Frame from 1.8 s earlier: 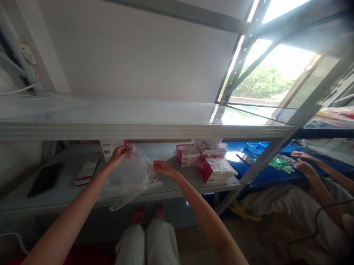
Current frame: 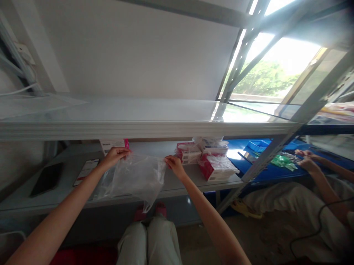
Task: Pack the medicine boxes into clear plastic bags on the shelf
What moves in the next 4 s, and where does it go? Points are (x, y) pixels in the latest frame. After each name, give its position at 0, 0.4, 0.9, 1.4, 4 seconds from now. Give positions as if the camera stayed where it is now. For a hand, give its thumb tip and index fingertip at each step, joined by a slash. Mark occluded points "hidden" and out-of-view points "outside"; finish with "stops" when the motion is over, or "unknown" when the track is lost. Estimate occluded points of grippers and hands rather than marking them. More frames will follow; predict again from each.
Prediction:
clear plastic bag: (141, 177) (143, 176) (148, 185) (152, 185) (144, 187)
left hand: (131, 153)/(130, 154) (130, 149)/(129, 154) (135, 161)/(133, 158) (133, 163)/(132, 163) (150, 157)/(149, 159)
right hand: (165, 159)/(164, 162) (169, 155)/(167, 158) (171, 155)/(168, 157) (174, 157)/(171, 159) unknown

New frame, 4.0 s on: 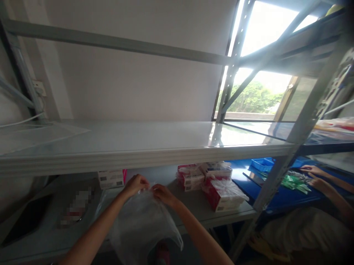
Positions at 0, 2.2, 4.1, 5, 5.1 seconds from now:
clear plastic bag: (143, 225) (150, 208) (141, 216) (125, 210) (123, 211)

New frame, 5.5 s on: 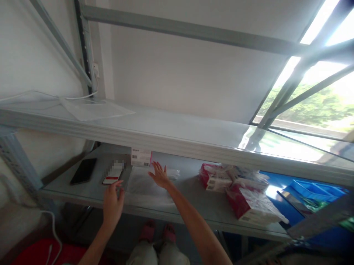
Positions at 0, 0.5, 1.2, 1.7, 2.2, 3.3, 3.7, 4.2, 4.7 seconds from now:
left hand: (124, 188)/(123, 182) (127, 204)/(121, 210) (121, 201)/(116, 207) (145, 186)/(144, 177) (145, 184)/(141, 176) (147, 174)/(146, 165) (182, 180)/(185, 179) (258, 198)/(258, 195) unknown
right hand: (149, 172)/(151, 164) (149, 170)/(148, 168) (150, 168)/(148, 167) (147, 175)/(148, 169) (160, 175)/(161, 169) (165, 206)/(164, 191) (230, 187)/(225, 177) (266, 205)/(259, 197) (260, 199)/(255, 196)

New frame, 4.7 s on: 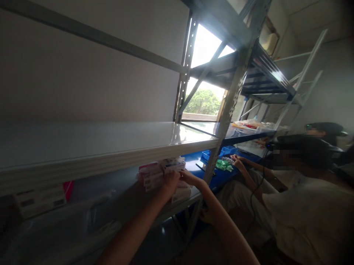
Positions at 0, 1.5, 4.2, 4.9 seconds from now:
clear plastic bag: (180, 183) (110, 204) (115, 209) (115, 209)
pink and white medicine box: (180, 186) (120, 202) (127, 192) (126, 195)
right hand: (178, 179)/(175, 178) (137, 182)/(136, 181) (129, 206)/(136, 182) (133, 202)/(137, 180)

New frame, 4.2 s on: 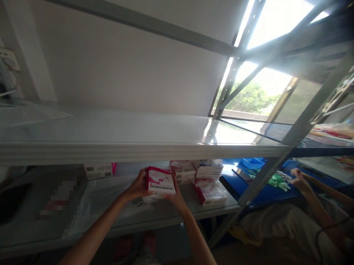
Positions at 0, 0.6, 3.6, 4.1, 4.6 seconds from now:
clear plastic bag: (156, 197) (156, 197) (156, 197) (156, 197) (163, 192)
left hand: (152, 194)/(150, 168) (152, 203)/(150, 170) unknown

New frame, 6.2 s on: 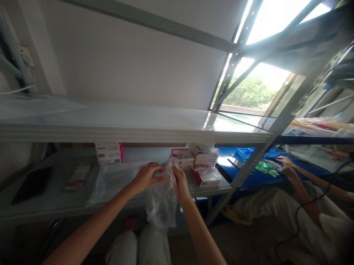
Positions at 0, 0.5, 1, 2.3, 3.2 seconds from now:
clear plastic bag: (163, 200) (168, 198) (167, 194) (148, 182) (142, 184)
left hand: (164, 179)/(164, 175) (164, 190)/(166, 185) (148, 192)/(143, 193) (126, 171)/(126, 173) (122, 166)/(122, 168)

